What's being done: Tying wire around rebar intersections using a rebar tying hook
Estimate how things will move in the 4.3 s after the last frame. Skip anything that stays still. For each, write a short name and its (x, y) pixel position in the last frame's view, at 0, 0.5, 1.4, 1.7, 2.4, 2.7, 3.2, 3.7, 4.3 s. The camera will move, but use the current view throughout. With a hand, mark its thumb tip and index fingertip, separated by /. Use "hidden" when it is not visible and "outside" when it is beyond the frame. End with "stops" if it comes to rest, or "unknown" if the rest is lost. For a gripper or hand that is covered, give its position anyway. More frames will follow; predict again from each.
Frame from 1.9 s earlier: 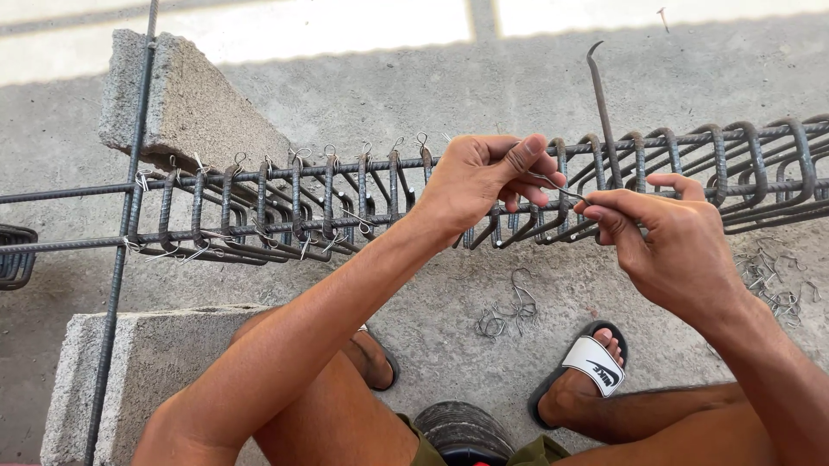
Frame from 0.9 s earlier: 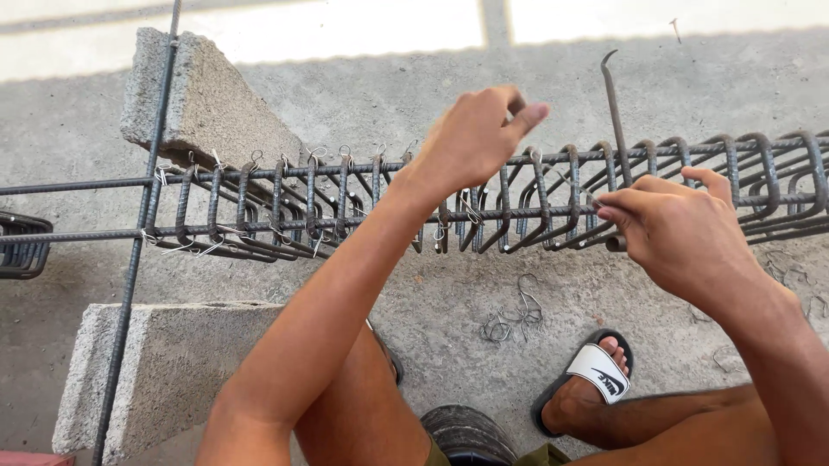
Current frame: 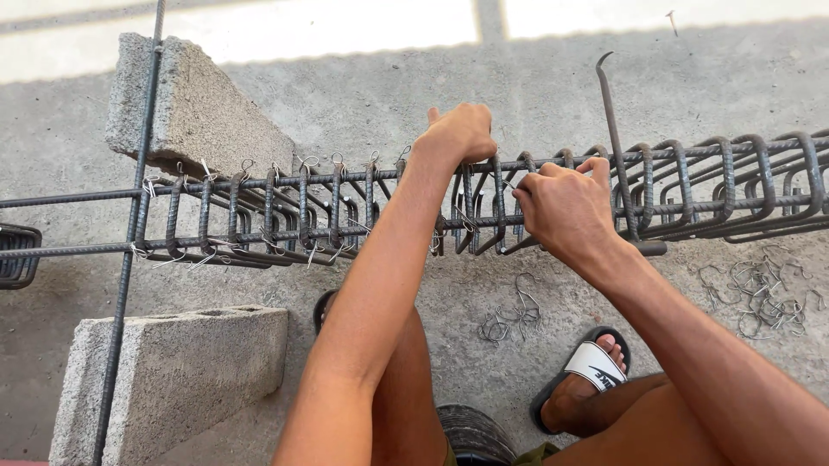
steel rebar tying hook: (615, 146) (618, 148) (623, 149) (624, 150) (626, 152) (628, 149) (631, 147) (617, 131) (615, 124)
left hand: (484, 148)/(476, 152) (479, 143)/(477, 144) (479, 130)/(489, 132) (478, 129)/(493, 135) (493, 141)/(486, 140) (496, 139)/(488, 143) (502, 147)/(504, 145) (514, 174)/(500, 153) (530, 165)/(504, 146)
right hand: (520, 192)/(528, 193) (514, 200)/(518, 196) (527, 195)/(525, 198) (536, 186)/(530, 187) (541, 181)/(535, 173) (535, 166)/(544, 167) (542, 155)/(543, 154) (533, 170)/(529, 154) (574, 163)/(570, 147)

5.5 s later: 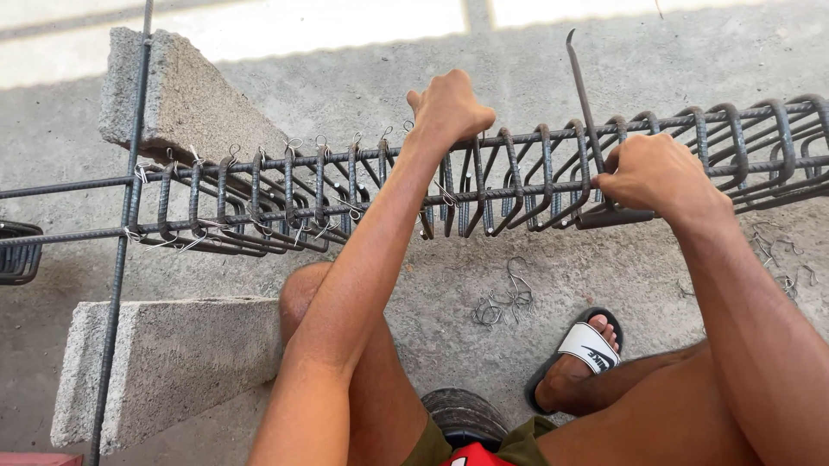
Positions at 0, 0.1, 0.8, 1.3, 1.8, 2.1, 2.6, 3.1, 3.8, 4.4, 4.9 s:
steel rebar tying hook: (591, 127) (590, 126) (599, 187) (556, 211) (542, 203) (543, 206) (545, 212) (537, 214) (553, 218) (563, 220) (563, 219)
left hand: (469, 117)/(471, 115) (473, 119)/(473, 117) (483, 112)/(481, 113) (503, 110)/(488, 113) (496, 108)/(488, 113) (495, 114)/(485, 118) (510, 122)/(483, 138) (501, 137)/(482, 142) (490, 108)/(488, 121) (480, 99)/(485, 118) (471, 117)/(474, 127)
right hand: (606, 180)/(615, 187) (606, 178)/(614, 178) (645, 240)/(665, 254) (592, 266)/(619, 287) (583, 259)/(596, 258) (588, 268)/(593, 248) (587, 269)/(586, 246) (582, 274)/(583, 253) (588, 282)/(593, 256) (612, 263)/(584, 266) (614, 257)/(588, 273)

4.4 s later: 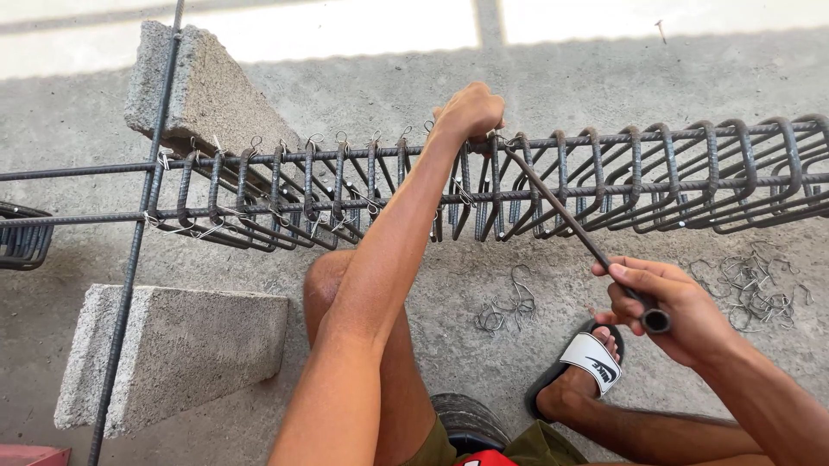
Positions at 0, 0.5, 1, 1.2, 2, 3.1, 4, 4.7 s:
steel rebar tying hook: (573, 225) (574, 224) (620, 207) (633, 196) (620, 187) (605, 185) (613, 185) (619, 153)
left hand: (493, 107)/(498, 125) (484, 123)/(487, 133) (513, 149)/(484, 144) (513, 149)/(487, 146) (509, 142)/(476, 142) (497, 121)/(479, 127) (469, 358)/(476, 365) (507, 335)/(501, 338)
right hand: (621, 268)/(592, 271) (623, 261)/(597, 277) (689, 255)/(668, 258) (685, 240)/(670, 242) (668, 227)/(660, 238) (649, 221)/(657, 228) (645, 221)/(650, 221) (665, 206)/(673, 202)

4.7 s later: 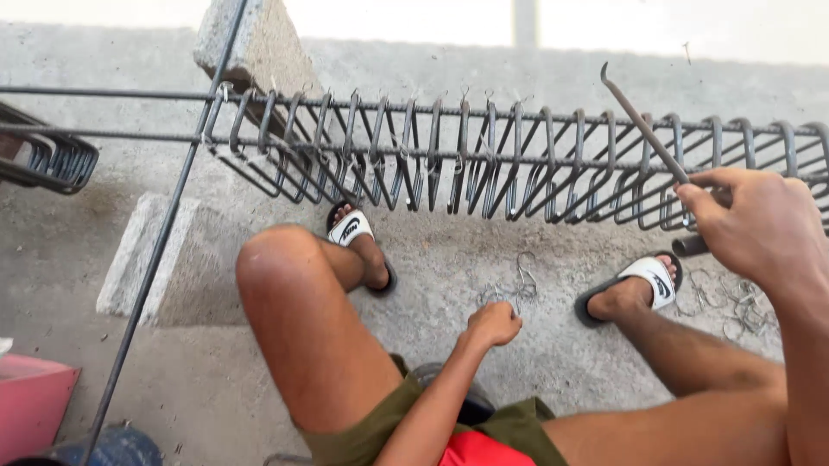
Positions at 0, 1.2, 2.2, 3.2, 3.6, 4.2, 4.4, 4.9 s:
steel rebar tying hook: (653, 140) (603, 170) (510, 194) (517, 191) (516, 188) (544, 176) (530, 187) (525, 181)
left hand: (514, 322)/(507, 326) (482, 319)/(479, 311) (497, 308)/(488, 314) (497, 311)/(490, 320) (500, 309)/(492, 320) (500, 312)/(491, 315) stops
right hand: (691, 192)/(698, 191) (633, 215)/(638, 222) (503, 252)/(499, 250) (510, 249)/(506, 247) (509, 247)/(506, 245) (525, 232)/(520, 233) (518, 243)/(513, 245) (516, 245)/(513, 242)

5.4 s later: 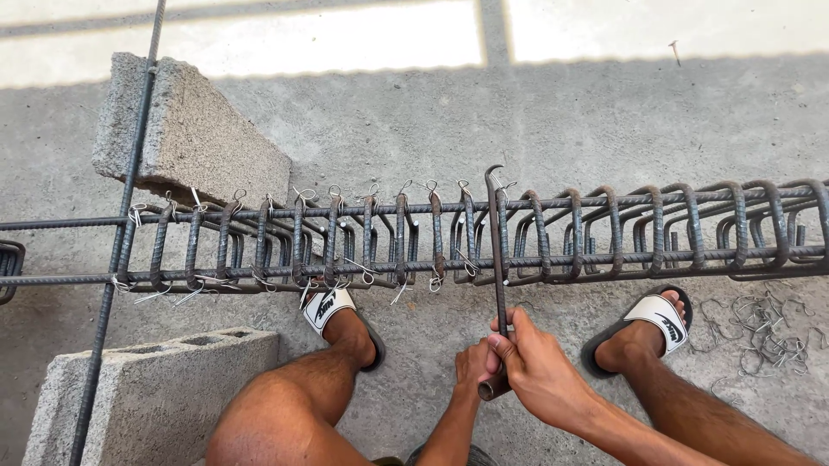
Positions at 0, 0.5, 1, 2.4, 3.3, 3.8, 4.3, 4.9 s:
steel rebar tying hook: (497, 269) (573, 203) (646, 178) (626, 195) (631, 194) (632, 196) (633, 201) (632, 204)
thin silver tie wire: hidden (522, 363) (506, 418) (564, 242) (553, 268) (532, 322) (538, 313) (525, 311)
left hand: (497, 351)/(492, 362) (504, 366)/(507, 360) (527, 399)/(524, 406) (547, 236)/(553, 244) (542, 255)/(526, 295) (529, 321)/(492, 343) (537, 304)/(498, 333) (522, 302)/(477, 334)
right hand: (494, 342)/(491, 337) (561, 283)/(569, 280) (642, 236)/(659, 250) (583, 269)/(578, 270) (564, 284)/(565, 280) (575, 327)/(538, 314) (555, 322)/(538, 307) (561, 328)/(537, 317)

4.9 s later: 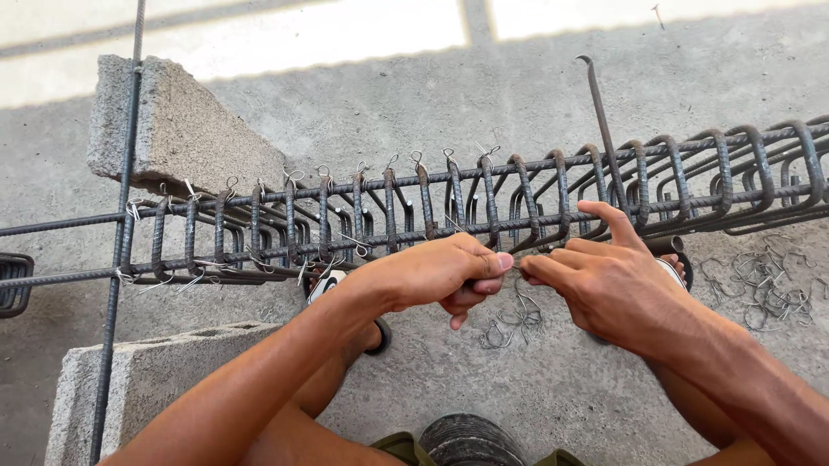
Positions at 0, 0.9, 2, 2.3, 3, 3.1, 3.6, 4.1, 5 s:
thin silver tie wire: (516, 264) (520, 261) (529, 255) (538, 265) (528, 257) (528, 262) (513, 264) (522, 249) (546, 263)
left hand: (511, 253)/(470, 286) (516, 255)/(488, 284) (512, 249)/(483, 285) (521, 261)/(490, 294) (514, 256)/(489, 298) (517, 254)/(493, 300) (506, 253)/(491, 294) (519, 258)/(515, 253) (527, 259)/(543, 273)
right hand: (552, 279)/(528, 271) (535, 255)/(539, 240) (575, 245)/(565, 236) (602, 248)/(573, 242) (542, 272)/(548, 241) (529, 276)/(546, 252) (523, 259)/(557, 264) (575, 277)/(552, 266) (580, 280)/(555, 291)

